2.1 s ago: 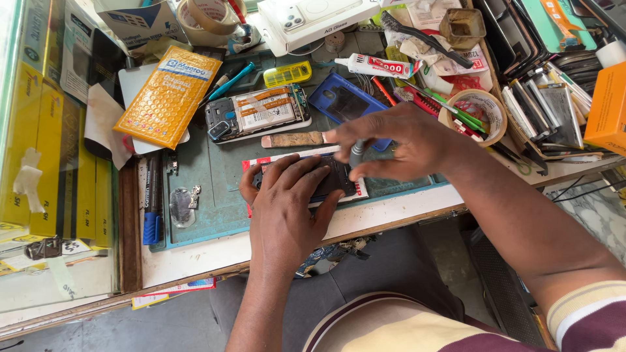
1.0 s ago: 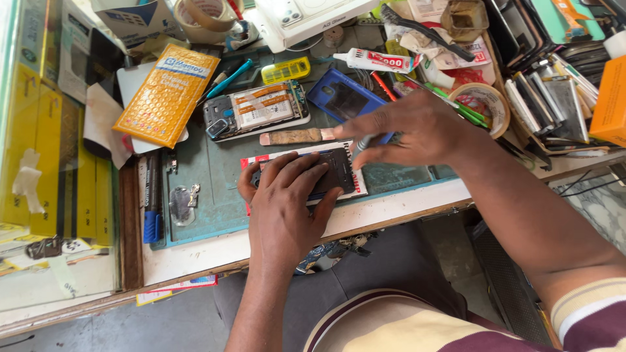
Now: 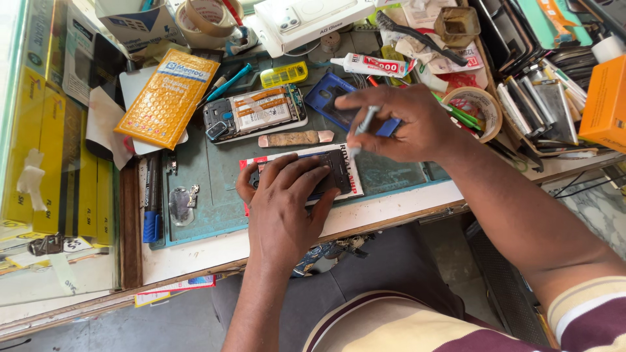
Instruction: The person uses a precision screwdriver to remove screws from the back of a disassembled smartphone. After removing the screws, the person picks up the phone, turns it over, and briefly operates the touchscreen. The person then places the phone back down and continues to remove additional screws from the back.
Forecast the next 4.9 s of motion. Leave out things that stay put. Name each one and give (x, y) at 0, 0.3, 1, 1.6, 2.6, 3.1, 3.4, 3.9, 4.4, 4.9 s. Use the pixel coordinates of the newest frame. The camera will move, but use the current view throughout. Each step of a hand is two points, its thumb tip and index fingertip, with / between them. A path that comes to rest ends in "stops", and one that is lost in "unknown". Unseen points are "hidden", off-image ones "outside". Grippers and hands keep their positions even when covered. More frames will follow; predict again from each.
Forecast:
silver precision screwdriver: (363, 126) (360, 121) (364, 126) (368, 129) (360, 124) (354, 130) (354, 130) (348, 141) (349, 143) (345, 146)
left hand: (333, 190)/(325, 170) (336, 186)/(337, 178) (319, 168)/(313, 172) (314, 168)/(322, 175) (321, 184)/(309, 170) (325, 191)/(315, 178) (328, 193)/(318, 171) (325, 187)/(321, 180) (321, 189)/(322, 179) (319, 188)/(319, 180)
right hand: (352, 143)/(340, 101) (349, 133)/(339, 93) (362, 142)/(353, 91) (368, 144)/(366, 99) (352, 140)/(339, 99) (346, 147)/(330, 110) (346, 148)/(333, 109) (346, 157)/(334, 117) (347, 159)/(336, 119) (345, 160)/(333, 126)

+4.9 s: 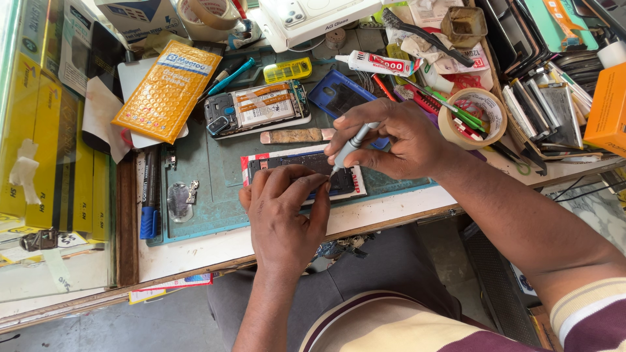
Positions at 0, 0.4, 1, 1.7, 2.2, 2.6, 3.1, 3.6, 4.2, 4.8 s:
silver precision screwdriver: (351, 146) (360, 131) (359, 133) (355, 137) (358, 135) (360, 132) (361, 130) (368, 119) (383, 99) (358, 144)
left hand: (322, 188)/(323, 179) (334, 193)/(320, 167) stops
right hand: (350, 160)/(340, 124) (351, 148)/(346, 98) (349, 151)/(337, 111) (356, 153)/(334, 113) (350, 161)/(334, 116) (347, 158)/(328, 112) (347, 158)/(337, 115) (361, 142)/(344, 92) (372, 116)/(365, 63) (353, 166)/(338, 126)

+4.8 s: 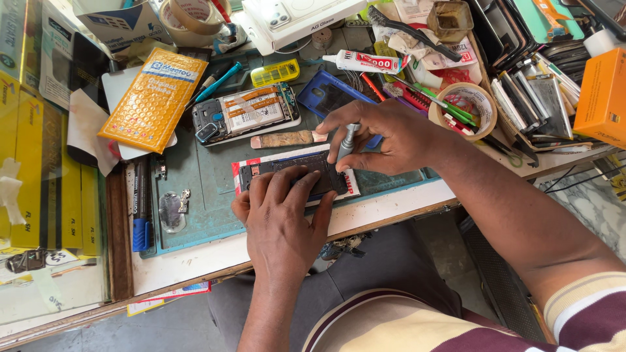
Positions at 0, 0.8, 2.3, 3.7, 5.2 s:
left hand: (330, 194)/(312, 174) (330, 194)/(311, 174) (332, 190)/(316, 171) (317, 182)/(313, 184) (312, 185)/(310, 187)
right hand: (343, 167)/(325, 128) (340, 163)/(324, 119) (339, 158)/(328, 107) (341, 168)/(334, 121) (339, 164)/(332, 123)

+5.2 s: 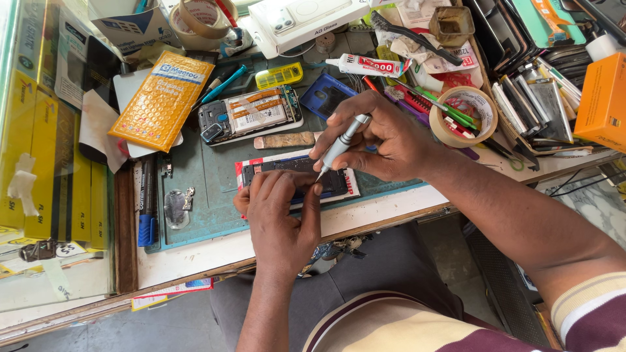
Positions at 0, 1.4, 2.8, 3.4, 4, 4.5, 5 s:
silver precision screwdriver: (340, 145) (341, 138) (336, 147) (383, 80) (368, 107) (346, 137) (338, 141)
left hand: (315, 185)/(313, 187) (337, 195)/(315, 172) (338, 193)/(315, 170) (338, 196)/(328, 172) (339, 197)/(327, 171) (325, 187)/(322, 170) (315, 184)/(315, 178)
right hand: (341, 164)/(335, 123) (331, 170)/(318, 119) (336, 166)/(311, 124) (366, 97)/(373, 47) (359, 126)/(345, 90) (341, 161)/(325, 112) (334, 164)/(324, 116)

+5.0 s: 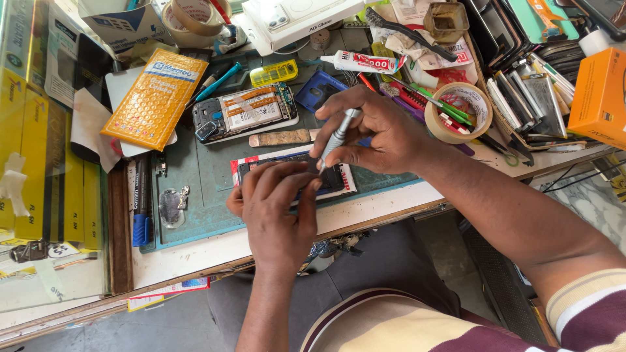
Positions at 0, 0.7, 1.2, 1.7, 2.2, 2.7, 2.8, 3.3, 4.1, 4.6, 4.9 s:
silver precision screwdriver: (336, 138) (332, 142) (334, 139) (339, 129) (333, 140) (336, 144) (337, 147) (331, 162) (335, 162) (336, 159) (334, 169)
left hand: (314, 181)/(314, 175) (300, 177)/(303, 178) (310, 181)/(307, 164) (311, 187)/(307, 171) (314, 186)/(311, 182) (324, 193)/(307, 165) (320, 193)/(308, 167) (311, 187)/(308, 169) stops
right hand: (333, 161)/(322, 113) (331, 161)/(342, 126) (335, 159)/(340, 121) (334, 157)/(325, 96) (329, 166)/(323, 117) (330, 167)/(323, 122) (329, 169)/(322, 130) (326, 185)/(308, 154) (330, 190)/(309, 148) (334, 189)/(310, 145) (337, 197)/(310, 154)

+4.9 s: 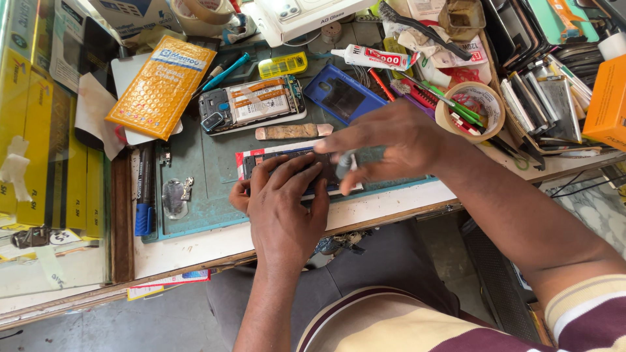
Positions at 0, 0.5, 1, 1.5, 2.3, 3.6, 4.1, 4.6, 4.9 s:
silver precision screwdriver: (344, 164) (342, 166) (377, 97) (377, 85) (374, 87) (348, 126) (341, 136) (341, 141) (337, 140)
left hand: (320, 184)/(316, 166) (319, 183)/(316, 165) (336, 185)/(318, 167) (343, 189)/(318, 165) (334, 186)/(315, 162) (321, 184)/(314, 165) (321, 181)/(322, 171) (309, 175)/(308, 169) (305, 179)/(306, 172)
right hand: (346, 193)/(321, 147) (347, 183)/(323, 144) (367, 112)/(369, 61) (366, 101)/(357, 57) (366, 99)/(361, 50) (341, 146)/(328, 103) (340, 153)/(329, 105) (349, 155)/(349, 120) (338, 155)/(343, 118)

